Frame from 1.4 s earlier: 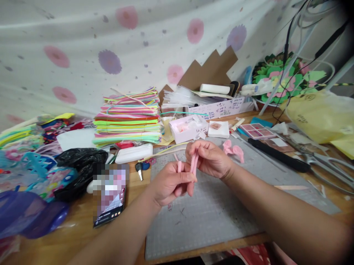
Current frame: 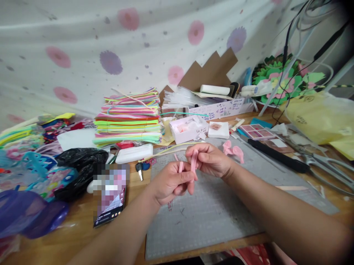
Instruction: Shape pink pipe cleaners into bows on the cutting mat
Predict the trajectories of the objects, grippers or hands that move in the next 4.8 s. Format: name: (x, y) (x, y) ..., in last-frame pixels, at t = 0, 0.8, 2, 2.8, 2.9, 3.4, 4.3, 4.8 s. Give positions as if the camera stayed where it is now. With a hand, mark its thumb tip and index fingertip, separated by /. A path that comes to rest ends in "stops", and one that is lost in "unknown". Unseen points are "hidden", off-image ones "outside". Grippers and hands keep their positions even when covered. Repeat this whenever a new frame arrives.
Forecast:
pink pipe cleaner: (192, 163) (193, 169) (177, 166) (173, 146) (174, 149) (192, 153) (185, 156) (184, 157)
left hand: (196, 174)/(195, 179) (199, 176)/(193, 183) (181, 155)/(181, 162) (166, 146)/(163, 150) (167, 148)/(165, 146) (180, 157)/(175, 167) (190, 161)/(190, 169) (191, 161)/(189, 166)
right hand: (199, 156)/(189, 156) (196, 155)/(193, 159) (182, 150)/(178, 152) (185, 153)/(185, 153) (184, 154)/(184, 154) (192, 145)/(189, 151) (188, 148)/(189, 143) (187, 147)/(189, 142)

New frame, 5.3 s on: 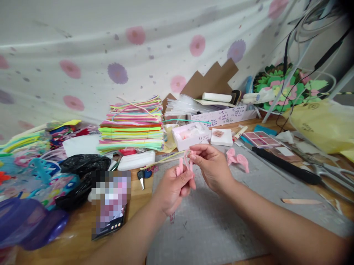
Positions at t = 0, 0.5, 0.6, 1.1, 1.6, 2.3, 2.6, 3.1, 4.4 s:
pink pipe cleaner: (187, 164) (191, 168) (192, 169) (194, 176) (196, 179) (192, 169) (192, 169) (187, 169) (186, 166)
left hand: (195, 171)/(191, 179) (197, 176)/(193, 186) (198, 178)/(192, 187) (201, 185)/(192, 190) (203, 190)/(194, 195) (195, 180)/(191, 186) (194, 175)/(191, 180) (187, 172)/(185, 176) (186, 167)/(181, 165)
right hand: (190, 156)/(192, 149) (200, 154)/(185, 156) (201, 156)/(187, 160) (199, 163)/(196, 167) (201, 165)/(199, 171) (195, 153)/(190, 160) (192, 156)/(194, 161) (191, 158)/(193, 159) (191, 167)/(192, 170)

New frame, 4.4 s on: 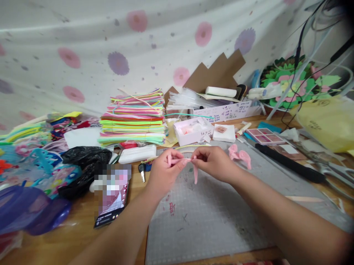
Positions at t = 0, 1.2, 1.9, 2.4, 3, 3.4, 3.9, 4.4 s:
pink pipe cleaner: (187, 160) (182, 162) (184, 160) (180, 160) (182, 161) (182, 162) (179, 157) (173, 157)
left hand: (187, 161)/(183, 159) (180, 157)/(178, 158) (178, 154)/(176, 159) (179, 155)/(177, 160) (181, 157)/(179, 163) (183, 158)/(180, 164) (181, 154)/(176, 160) (169, 148)/(165, 154)
right hand: (193, 161)/(194, 164) (184, 162)/(186, 165) (198, 150)/(197, 148) (195, 163)/(187, 165) (193, 165)/(186, 167) (191, 165)/(184, 164) (180, 174)/(176, 156) (184, 169)/(189, 182)

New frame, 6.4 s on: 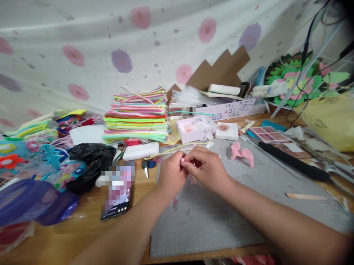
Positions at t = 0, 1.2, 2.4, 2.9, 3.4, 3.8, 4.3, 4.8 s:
pink pipe cleaner: (187, 166) (189, 162) (190, 158) (189, 159) (187, 165) (191, 167) (198, 155) (197, 154)
left hand: (186, 162)/(187, 166) (193, 159)/(186, 163) (189, 161)/(186, 165) (189, 159)/(185, 164) (190, 154)/(185, 160) (194, 158)/(190, 163) (198, 167)/(189, 168) (198, 170)/(193, 171)
right hand: (185, 163)/(184, 165) (193, 152)/(197, 152) (207, 145)/(206, 136) (199, 152)/(197, 148) (193, 161)/(189, 139) (194, 148)/(194, 157) (205, 139)/(205, 149) (215, 131)/(213, 139)

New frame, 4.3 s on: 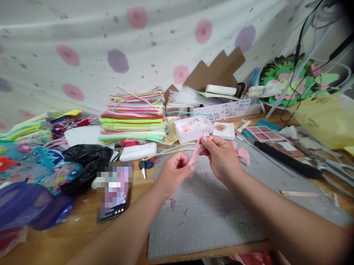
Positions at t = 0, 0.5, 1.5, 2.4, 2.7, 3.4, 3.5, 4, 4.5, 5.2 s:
pink pipe cleaner: (194, 155) (194, 154) (194, 165) (191, 166) (192, 169) (196, 164) (196, 164) (198, 164) (197, 168) (183, 160)
left hand: (194, 167)/(186, 168) (195, 170)/(190, 171) (197, 169)/(190, 175) (193, 164)/(189, 175) (196, 167)/(191, 182) (197, 168)/(196, 184) (197, 167)/(197, 183) (197, 163)/(199, 171) (200, 164)/(201, 166) (187, 153)/(188, 156)
right hand: (201, 139)/(201, 149) (210, 131)/(209, 139) (199, 139)/(200, 151) (190, 158)/(194, 161) (190, 159)/(194, 163) (201, 137)/(204, 146) (203, 136)/(205, 145) (200, 139)/(203, 146) (198, 140)/(201, 147) (200, 148)/(190, 143)

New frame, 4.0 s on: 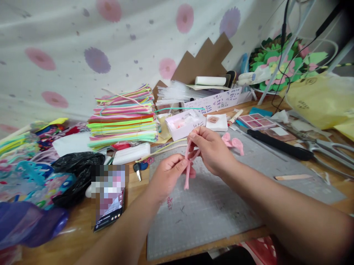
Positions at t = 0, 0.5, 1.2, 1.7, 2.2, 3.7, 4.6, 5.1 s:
pink pipe cleaner: (189, 161) (188, 165) (172, 159) (176, 158) (180, 165) (188, 155) (184, 162) (177, 152)
left hand: (188, 160)/(191, 168) (191, 161)/(193, 162) (177, 151)/(179, 154) (184, 157)/(185, 157) (187, 168)/(186, 169) (182, 163)/(183, 168) (175, 166)/(179, 171) (172, 159)/(174, 164)
right hand: (189, 135)/(192, 142) (187, 136)/(191, 143) (186, 145)/(178, 141) (178, 151)/(183, 155) (187, 166)/(175, 169) (184, 162)/(188, 166) unknown

